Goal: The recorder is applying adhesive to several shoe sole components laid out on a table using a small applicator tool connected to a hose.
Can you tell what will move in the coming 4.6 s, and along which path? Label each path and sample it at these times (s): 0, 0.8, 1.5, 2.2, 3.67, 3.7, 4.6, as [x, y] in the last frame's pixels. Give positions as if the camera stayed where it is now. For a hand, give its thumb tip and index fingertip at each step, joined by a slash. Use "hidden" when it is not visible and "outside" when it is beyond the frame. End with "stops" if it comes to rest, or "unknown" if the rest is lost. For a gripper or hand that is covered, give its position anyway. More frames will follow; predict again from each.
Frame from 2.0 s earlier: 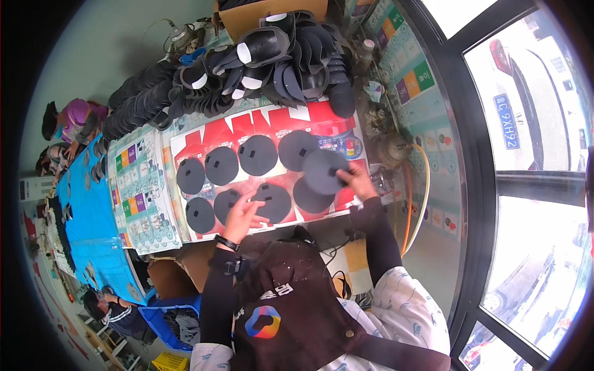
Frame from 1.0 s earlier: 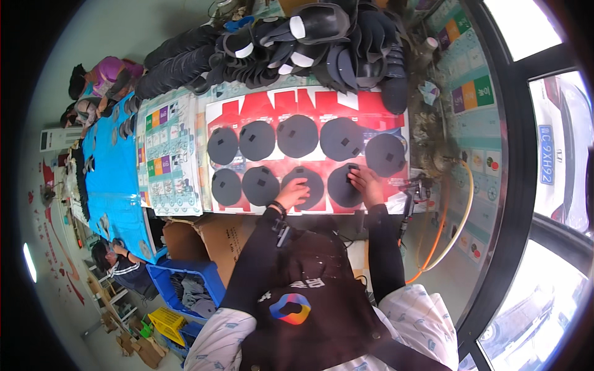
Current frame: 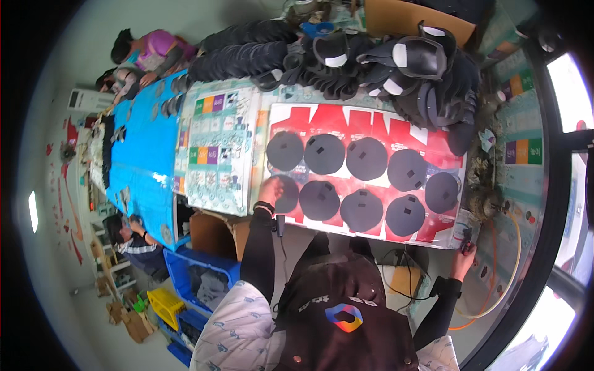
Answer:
black spray gun with hoses: [467, 241] [453, 274] [465, 225] [461, 210] [467, 211] [466, 211] [458, 227]
left hand: [277, 179]/[279, 178] [393, 156]/[396, 155] [333, 202]/[337, 198] [279, 244]/[282, 239] [402, 151]/[396, 147] [404, 150]/[397, 147] [403, 175]/[412, 166]
right hand: [465, 247]/[470, 242] [440, 283]/[444, 274] [456, 232]/[455, 228] [458, 214]/[458, 206] [456, 226]/[456, 218] [457, 224]/[457, 217] [448, 240]/[447, 231]

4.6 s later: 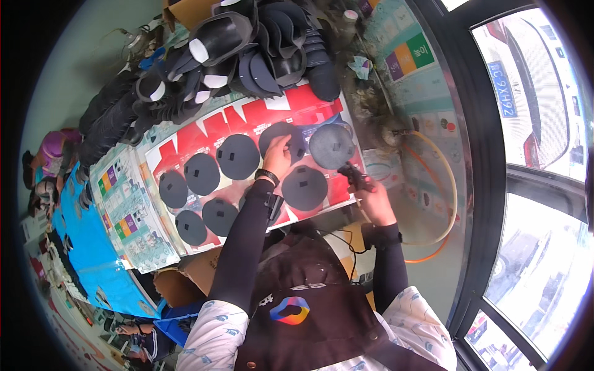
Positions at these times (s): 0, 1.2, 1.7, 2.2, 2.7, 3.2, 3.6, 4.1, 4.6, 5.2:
black spray gun with hoses: [355, 178] [329, 196] [332, 201] [334, 202] [328, 194] [330, 204] [280, 227] [277, 212] [283, 222] [287, 211]
left hand: [284, 150]/[289, 136] [225, 277]/[226, 270] [224, 278]/[224, 272] [222, 280]/[223, 274] [224, 283]/[224, 278] [226, 285]/[227, 280] [225, 288]/[226, 283] [241, 303]/[244, 300] [230, 296]/[233, 292] [235, 295]/[238, 292]
right hand: [359, 192]/[354, 183] [335, 207]/[335, 202] [335, 207]/[338, 199] [339, 212]/[339, 205] [329, 205]/[330, 195] [335, 209]/[337, 200] [290, 238]/[285, 232] [276, 221]/[276, 211] [287, 227]/[288, 220] [287, 219]/[292, 212]

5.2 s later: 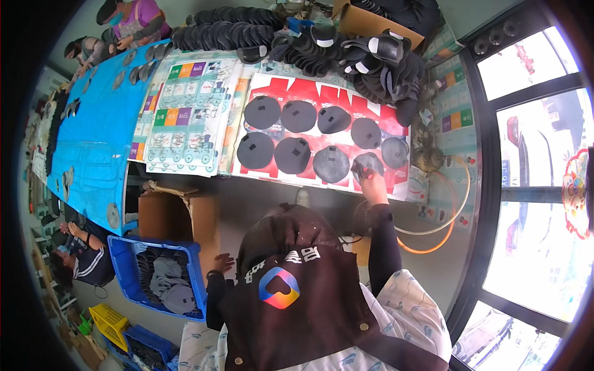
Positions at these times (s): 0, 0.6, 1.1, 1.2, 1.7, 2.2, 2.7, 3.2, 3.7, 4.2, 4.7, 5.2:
black spray gun with hoses: [362, 171] [366, 167] [316, 150] [311, 152] [310, 151] [321, 148] [315, 165] [332, 148] [299, 153] [280, 148] [270, 147] [269, 142]
left hand: [225, 253]/[229, 253] [231, 254]/[233, 252] [230, 255]/[232, 251] [231, 255]/[233, 251] [244, 276]/[245, 273] [235, 256]/[236, 253] [234, 200]/[231, 195] [262, 163]/[261, 153] [107, 285]/[130, 340] [129, 290]/[137, 279] [170, 237]/[167, 228] [138, 353]/[126, 354]
right hand: [361, 175]/[363, 174] [368, 170]/[368, 168] [323, 160]/[321, 154] [320, 156]/[319, 151] [315, 155]/[314, 152] [327, 155]/[326, 152] [322, 170]/[319, 165] [338, 160]/[329, 155] [307, 165]/[298, 158] [285, 159]/[282, 153] [277, 151]/[274, 145] [276, 148]/[273, 142]

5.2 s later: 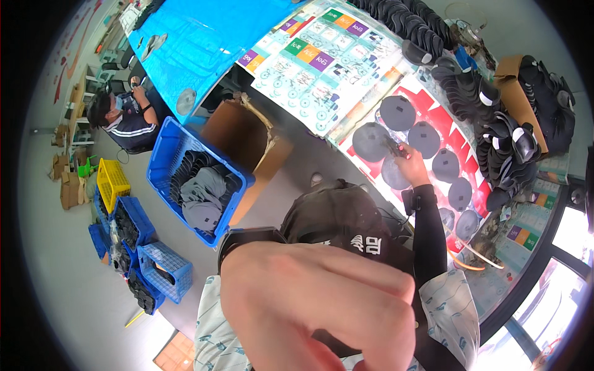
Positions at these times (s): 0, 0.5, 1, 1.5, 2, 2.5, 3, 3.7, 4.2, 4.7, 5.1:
black spray gun with hoses: [395, 148] [403, 148] [386, 152] [396, 153] [427, 121] [414, 122] [422, 127] [417, 126] [422, 130] [445, 149] [447, 148]
left hand: outside [285, 157]/[293, 141] [265, 207]/[268, 203] [266, 219]/[270, 214] [265, 222]/[269, 219] [270, 228]/[272, 224] [273, 228]/[275, 226] [275, 227]/[278, 225] [274, 225]/[277, 223] [273, 222]/[277, 220] [272, 212]/[275, 211]
right hand: [398, 159]/[398, 150] [406, 159]/[405, 154] [390, 163]/[389, 155] [402, 159]/[398, 154] [427, 132]/[425, 129] [418, 130]/[417, 121] [424, 133]/[423, 129] [416, 133]/[417, 125] [425, 138]/[426, 134] [439, 157]/[441, 158] [443, 155]/[442, 153]

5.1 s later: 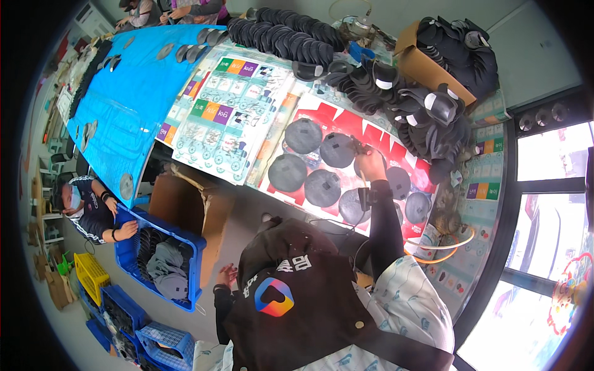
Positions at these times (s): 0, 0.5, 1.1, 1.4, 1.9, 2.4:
black spray gun with hoses: [360, 148] [370, 155] [363, 150] [359, 158] [389, 165] [385, 173]
right hand: [358, 157]/[358, 155] [368, 161]/[369, 162] [361, 156]/[364, 156] [358, 163]/[359, 167] [386, 177]/[385, 176] [384, 180]/[384, 178]

